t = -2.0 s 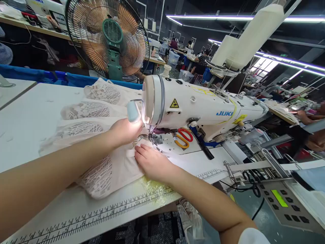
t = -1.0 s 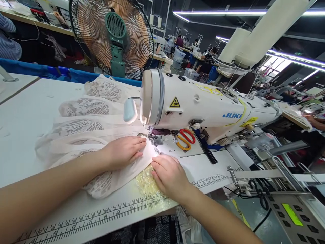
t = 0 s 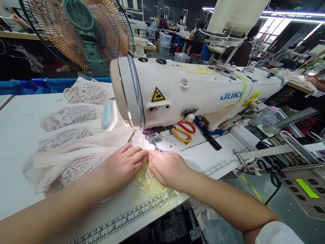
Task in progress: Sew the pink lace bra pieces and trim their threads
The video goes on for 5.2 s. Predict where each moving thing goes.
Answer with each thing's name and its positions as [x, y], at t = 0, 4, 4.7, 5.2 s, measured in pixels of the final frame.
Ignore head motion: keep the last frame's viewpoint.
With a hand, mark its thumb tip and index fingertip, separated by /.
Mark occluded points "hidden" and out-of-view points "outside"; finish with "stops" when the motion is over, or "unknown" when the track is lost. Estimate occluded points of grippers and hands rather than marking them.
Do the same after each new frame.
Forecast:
red and yellow scissors: [183, 131] [198, 158] [138, 198] outside
pink lace bra piece: [81, 169] hidden [41, 234] outside
right hand: [150, 167]/[149, 161] [194, 160]/[201, 157] [120, 207]/[138, 200] outside

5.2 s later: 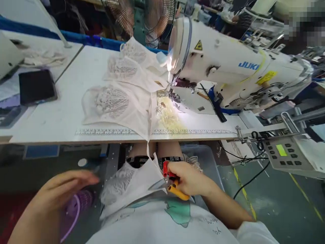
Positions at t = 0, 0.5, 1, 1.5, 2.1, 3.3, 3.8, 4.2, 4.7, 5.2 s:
red and yellow scissors: [169, 184] [171, 171] [172, 161] [174, 151] [181, 151] [180, 162] [184, 160] [177, 158] [179, 156] [186, 149]
pink lace bra piece: [129, 186] [135, 178] [127, 181] [141, 171] [162, 162] [158, 162] [159, 162] [168, 162] [160, 155] [166, 151]

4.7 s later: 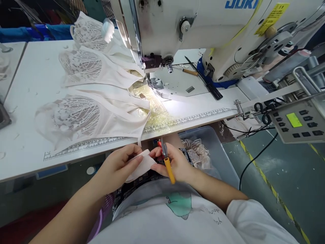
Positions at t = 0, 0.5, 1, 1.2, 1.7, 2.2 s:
red and yellow scissors: [166, 159] [168, 154] [178, 153] [179, 151] [198, 162] [202, 162]
pink lace bra piece: [141, 166] [142, 164] [148, 166] [152, 168] [159, 168] [163, 166]
left hand: [144, 154]/[139, 162] [140, 155]/[138, 156] [143, 155]/[144, 155] [151, 155]/[150, 158] [166, 151]/[163, 159] [170, 149]/[165, 159]
right hand: [148, 172]/[158, 157] [150, 164]/[159, 155] [160, 161]/[163, 153] [166, 169]/[173, 154] [189, 184]/[204, 163] [188, 176]/[209, 162]

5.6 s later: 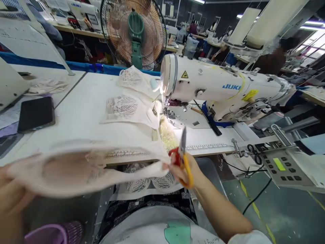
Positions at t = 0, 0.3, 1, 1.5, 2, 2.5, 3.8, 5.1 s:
red and yellow scissors: [182, 159] [172, 210] [184, 187] [178, 181] [175, 174] [185, 184] [172, 191] [183, 196]
pink lace bra piece: [84, 169] [120, 194] [131, 204] [128, 206] [149, 196] [161, 184] [158, 193] [156, 195]
right hand: [166, 167]/[172, 165] [176, 213]/[175, 209] [181, 203]/[182, 194] [170, 195]/[182, 183] [172, 190]/[171, 183] [175, 186]/[179, 183] [164, 192]/[168, 191] [180, 211]/[188, 201]

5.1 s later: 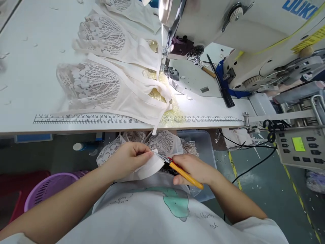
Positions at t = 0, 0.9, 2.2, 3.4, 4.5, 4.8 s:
pink lace bra piece: [145, 168] [147, 166] [148, 162] stops
left hand: [154, 154]/[148, 164] [157, 155]/[152, 163] [159, 152]/[152, 156] [158, 154]/[154, 144] stops
right hand: [172, 184]/[181, 171] [168, 173]/[183, 170] [165, 178]/[179, 170] [167, 180]/[179, 170] [167, 185]/[179, 173] [166, 180]/[182, 172]

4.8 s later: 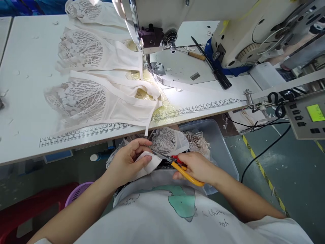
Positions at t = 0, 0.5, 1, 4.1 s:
red and yellow scissors: [178, 166] [171, 162] [163, 161] [174, 181]
pink lace bra piece: [146, 165] [148, 163] [145, 165] [112, 152]
pink lace bra piece: [91, 100] [91, 100] [91, 100] [146, 169]
left hand: [153, 157]/[151, 145] [156, 156]/[155, 146] [151, 157]/[153, 146] [151, 151]/[155, 154]
right hand: [170, 178]/[185, 168] [157, 161]/[169, 160] [159, 161]/[167, 163] [167, 182]/[172, 183]

